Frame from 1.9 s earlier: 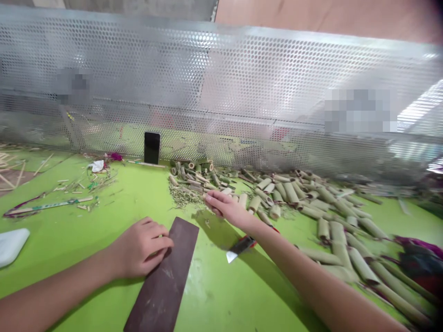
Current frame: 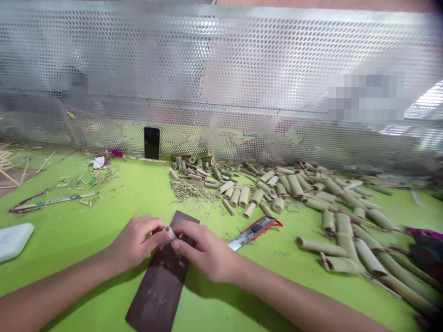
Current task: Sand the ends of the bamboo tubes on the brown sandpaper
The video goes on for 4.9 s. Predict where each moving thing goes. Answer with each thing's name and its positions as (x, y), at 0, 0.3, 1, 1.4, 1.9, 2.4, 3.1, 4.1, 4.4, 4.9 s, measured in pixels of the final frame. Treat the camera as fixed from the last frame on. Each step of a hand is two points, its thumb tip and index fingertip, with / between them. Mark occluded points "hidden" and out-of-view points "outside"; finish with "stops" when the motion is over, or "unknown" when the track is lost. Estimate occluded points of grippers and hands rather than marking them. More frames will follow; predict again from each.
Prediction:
short narrow bamboo tube: (172, 234) (172, 231) (178, 229) (175, 235) (174, 236) (175, 233) (180, 222) (175, 230) stops
left hand: (172, 233)/(161, 243) (172, 231)/(161, 243) (169, 230)/(165, 241) (168, 228)/(163, 237) (169, 230)/(163, 242) (168, 236)/(161, 246) (148, 206)/(145, 201) (168, 241)/(160, 249) stops
right hand: (171, 242)/(170, 243) (173, 239)/(171, 242) (177, 231)/(176, 230) (175, 240)/(172, 237) (175, 241)/(172, 237) (176, 236)/(173, 235) (181, 223)/(178, 223) (173, 232)/(177, 233) stops

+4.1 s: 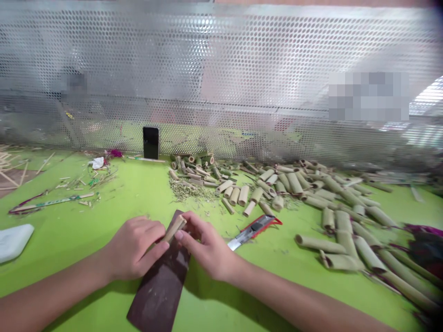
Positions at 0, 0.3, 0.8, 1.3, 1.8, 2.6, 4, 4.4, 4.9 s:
left hand: (167, 240)/(159, 249) (166, 235)/(159, 248) (167, 238)/(159, 250) (168, 250)/(161, 253) (171, 247)/(165, 249) (172, 256)/(165, 250) (168, 241)/(160, 249) (154, 222)/(154, 228) (170, 250)/(164, 234)
right hand: (172, 231)/(176, 232) (173, 229)/(176, 230) (172, 230)/(176, 231) (169, 235)/(173, 239) (171, 234)/(173, 241) (174, 235)/(173, 242) (167, 238)/(172, 241) (169, 236)/(173, 240) (170, 236)/(175, 238)

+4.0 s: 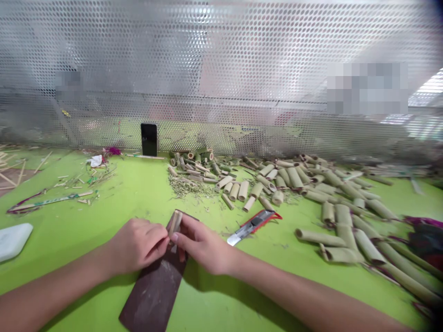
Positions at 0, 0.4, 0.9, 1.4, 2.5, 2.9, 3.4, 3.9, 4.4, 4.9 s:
left hand: (168, 238)/(161, 246) (154, 219)/(154, 225) (170, 246)/(164, 231) (168, 243)/(162, 245) (165, 241)/(163, 243) (169, 242)/(163, 249) (169, 244)/(160, 250) (168, 238)/(159, 247) (148, 214)/(144, 225) (118, 191)/(109, 200)

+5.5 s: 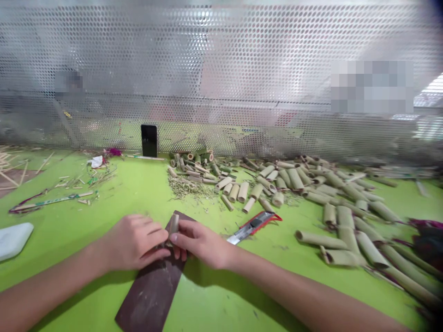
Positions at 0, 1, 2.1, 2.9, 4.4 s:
left hand: (168, 251)/(161, 243) (169, 240)/(161, 245) (144, 210)/(143, 205) (170, 243)/(170, 248) (167, 243)/(160, 250)

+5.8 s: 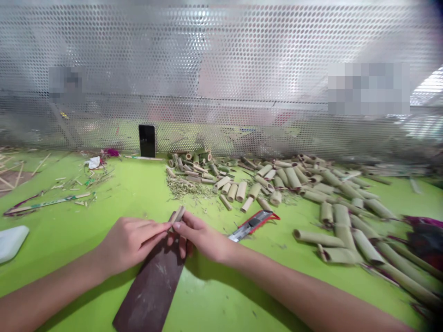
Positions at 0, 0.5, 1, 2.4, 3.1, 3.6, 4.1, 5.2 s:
left hand: (164, 234)/(172, 227) (165, 232)/(167, 230) (165, 231)/(166, 233) (166, 239)/(161, 242) (165, 236)/(167, 236) stops
right hand: (168, 222)/(171, 229) (168, 223)/(171, 230) (167, 224)/(172, 230) (168, 234)/(173, 238) (168, 228)/(172, 234) (167, 231)/(171, 235) stops

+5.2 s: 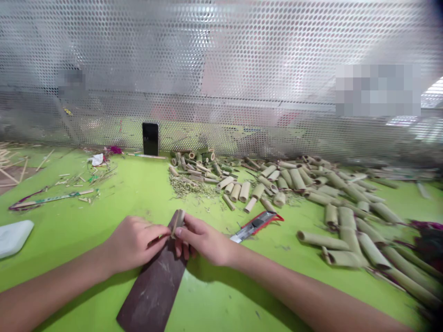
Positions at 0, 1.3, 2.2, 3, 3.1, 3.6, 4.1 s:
short narrow bamboo tube: (178, 224) (178, 225) (177, 227) (174, 235) (174, 235) (173, 229) (175, 227)
left hand: (167, 235)/(171, 235) (169, 237)/(176, 244) (167, 241)/(173, 243) (161, 248)/(158, 258) (162, 249)/(161, 259) (170, 244)/(166, 247) (171, 243)/(168, 246)
right hand: (169, 227)/(176, 235) (175, 229)/(175, 238) (174, 231)/(175, 239) (171, 242)/(173, 248) (170, 242)/(172, 248) (169, 235)/(175, 239) (167, 228)/(177, 240)

